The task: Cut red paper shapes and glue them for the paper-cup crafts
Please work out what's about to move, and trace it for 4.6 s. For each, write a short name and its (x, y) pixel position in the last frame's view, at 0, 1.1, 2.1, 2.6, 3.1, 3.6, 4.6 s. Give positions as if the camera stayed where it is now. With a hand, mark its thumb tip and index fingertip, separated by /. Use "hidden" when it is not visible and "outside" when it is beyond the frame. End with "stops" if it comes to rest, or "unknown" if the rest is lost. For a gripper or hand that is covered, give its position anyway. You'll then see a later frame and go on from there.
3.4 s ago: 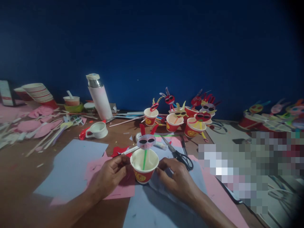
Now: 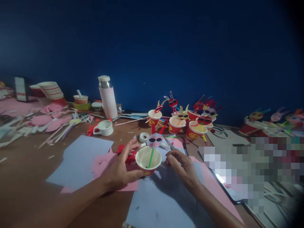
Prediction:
paper cup with pale bunny face on green straw: (149, 160) (127, 136) (127, 133) stops
left hand: (144, 172)/(139, 140) (128, 136)/(117, 116) (126, 136)/(119, 119) (141, 168)/(150, 168) (151, 190)/(156, 185) (152, 205)/(147, 199) (131, 168)/(135, 169)
right hand: (169, 155)/(167, 160) (177, 161)/(174, 165) (171, 166)/(170, 173) (163, 184)/(161, 187) (171, 175)/(171, 181) (166, 149)/(165, 143) (157, 175)/(153, 177)

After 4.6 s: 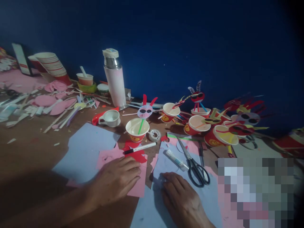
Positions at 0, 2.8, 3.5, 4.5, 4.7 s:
left hand: (138, 176)/(143, 176) (158, 163)/(159, 160) (159, 163)/(159, 165) (153, 165)/(159, 158) (154, 163)/(159, 158)
right hand: (167, 188)/(162, 187) (179, 187)/(178, 191) (177, 188)/(179, 195) (167, 219)/(165, 200) (159, 227)/(157, 190)

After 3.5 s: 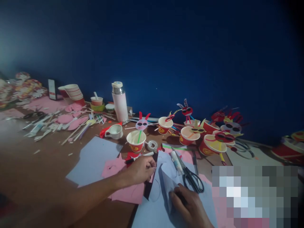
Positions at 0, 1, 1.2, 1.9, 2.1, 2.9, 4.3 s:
white marker with black cap: (143, 156) (143, 156) (143, 156) (143, 156) (143, 156) (140, 158) (139, 162)
light blue paper sheet with curved cuts: (168, 181) (161, 179) (163, 177) (167, 190) stops
left hand: (155, 169)/(155, 171) (149, 171)/(156, 166) (150, 169)/(155, 165) (150, 170)/(155, 166) (147, 169)/(151, 167) (131, 159)/(133, 152) (127, 167)/(128, 166)
right hand: (172, 193)/(174, 202) (162, 222)/(161, 206) outside/(154, 197) outside/(160, 208) outside/(162, 210) outside/(162, 211) outside/(163, 214)

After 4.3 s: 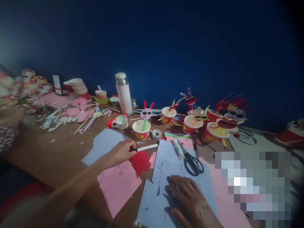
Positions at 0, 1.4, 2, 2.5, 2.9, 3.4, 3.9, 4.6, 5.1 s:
jagged red paper scrap: (141, 162) (138, 155) (172, 163) (170, 176) (171, 176) (189, 154) (166, 171) (166, 164) (167, 165)
white marker with black cap: (145, 148) (141, 140) (136, 147) (137, 141) stops
pink paper sheet with cutouts: (119, 186) (119, 186) (119, 186) (123, 187) (126, 164) (128, 163) stops
left hand: (134, 151)/(134, 151) (131, 140)/(130, 138) (126, 146)/(127, 145) (131, 174)/(136, 159) (140, 172)/(145, 159) (169, 207)/(171, 190) (168, 200)/(169, 197) (171, 202)/(171, 185) (163, 182)/(165, 178)
right hand: (174, 205)/(167, 188) (152, 149)/(152, 152) (181, 156)/(187, 170) (180, 171)/(180, 176) (181, 171)/(178, 167) (204, 158)/(201, 154) (180, 170)/(175, 164) (174, 177)/(170, 177) (174, 176)/(172, 177)

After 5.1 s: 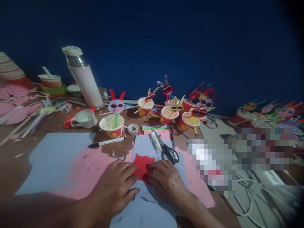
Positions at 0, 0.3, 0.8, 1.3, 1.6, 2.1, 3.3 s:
black-handled scissors: (167, 150) (164, 150) (164, 149) (174, 149) (168, 156) (167, 165) (167, 165)
white glue stick: (155, 142) (155, 142) (155, 142) (155, 142) (155, 142) (156, 144) (130, 153)
black gel pen: (171, 137) (171, 137) (171, 137) (171, 137) (171, 137) (171, 137) (153, 150)
left hand: (139, 186)/(141, 180) (137, 185)/(140, 181) (136, 183)/(140, 179) (134, 180)/(140, 178) (133, 177)/(139, 177) (155, 140)/(157, 142) (139, 151)/(139, 152)
right hand: (151, 175)/(149, 176) (163, 158)/(162, 151) (167, 154)/(165, 147) (177, 153)/(174, 144) (175, 156)/(171, 150) (174, 155)/(173, 153) (162, 167)/(162, 174)

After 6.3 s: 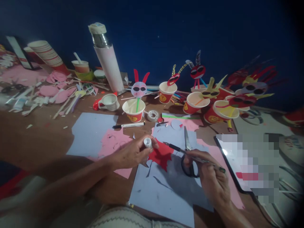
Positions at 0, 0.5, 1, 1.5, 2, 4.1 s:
jagged red paper scrap: (161, 155) (162, 154) (156, 161) (146, 157) (155, 158) (157, 147)
white glue stick: (148, 144) (151, 148) (150, 148) (144, 149) (152, 149) (156, 155)
black gel pen: (194, 156) (198, 160) (158, 144) (158, 142) (159, 144) (159, 132)
left hand: (152, 150)/(157, 147) (153, 152)/(158, 149) (154, 155)/(158, 150) (135, 138)/(144, 138) (150, 156)/(148, 154) (148, 152)/(156, 147)
right hand: (204, 162)/(189, 155) (196, 160)/(191, 157) (153, 150)/(145, 143) (152, 149)/(147, 144) (154, 152)/(148, 143) (153, 134)/(151, 139)

